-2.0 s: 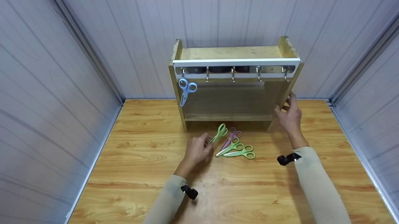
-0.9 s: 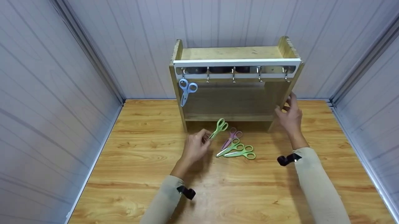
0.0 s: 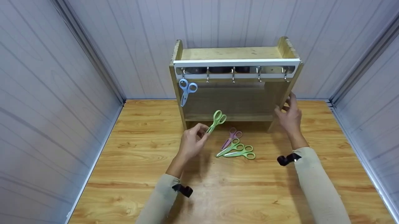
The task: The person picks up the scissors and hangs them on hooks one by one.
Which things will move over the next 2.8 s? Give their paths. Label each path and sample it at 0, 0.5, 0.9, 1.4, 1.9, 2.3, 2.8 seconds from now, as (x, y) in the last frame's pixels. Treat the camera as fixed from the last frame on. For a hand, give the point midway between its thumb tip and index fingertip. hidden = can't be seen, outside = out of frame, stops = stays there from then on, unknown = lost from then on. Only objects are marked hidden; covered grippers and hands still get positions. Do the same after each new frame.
green scissors: (216, 122) (216, 118) (215, 114) (215, 109) (215, 102) (213, 97) (210, 91)
left hand: (207, 130) (206, 127) (206, 124) (206, 119) (206, 113) (206, 108) (204, 103)

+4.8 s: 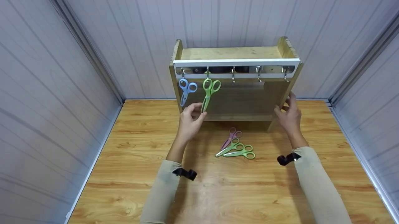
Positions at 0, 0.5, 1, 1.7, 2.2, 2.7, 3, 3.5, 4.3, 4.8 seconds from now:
left hand: (203, 108) (202, 108) (202, 109) (201, 110) (199, 113) (201, 117) (204, 119) (208, 123) (216, 131) (218, 137)

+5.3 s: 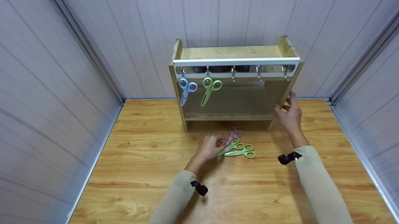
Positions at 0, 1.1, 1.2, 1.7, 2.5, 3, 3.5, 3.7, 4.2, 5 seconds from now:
left hand: (223, 142) (223, 148) (222, 148) (223, 148) stops

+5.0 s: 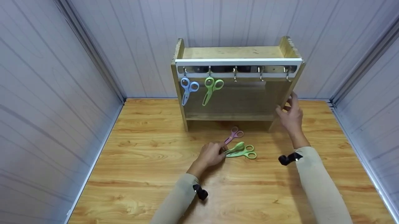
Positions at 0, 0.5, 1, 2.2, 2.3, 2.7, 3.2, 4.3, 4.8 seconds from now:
green scissors: (234, 149) (234, 149) (234, 146) (234, 136) (234, 135) (235, 133) (235, 129) (234, 117) (234, 111)
left hand: (224, 151) (223, 151) (223, 149) (223, 140) (223, 140) (223, 137) (223, 134) (223, 123) (222, 117)

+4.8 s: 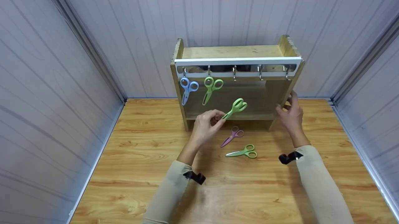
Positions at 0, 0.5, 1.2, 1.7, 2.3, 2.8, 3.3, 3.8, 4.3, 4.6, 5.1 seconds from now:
green scissors: (234, 110) (233, 103) (233, 96) (233, 93) (233, 92) stops
left hand: (223, 117) (222, 111) (222, 105) (223, 103) (224, 102) (225, 105) (224, 109) stops

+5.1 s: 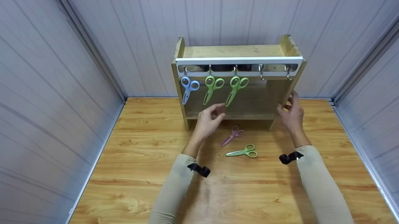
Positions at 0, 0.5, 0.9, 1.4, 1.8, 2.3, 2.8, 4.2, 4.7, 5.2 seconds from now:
left hand: (223, 109) (222, 111) (223, 115) (226, 120) (229, 125) (230, 131) (231, 134) (235, 147) (234, 151) (234, 151)

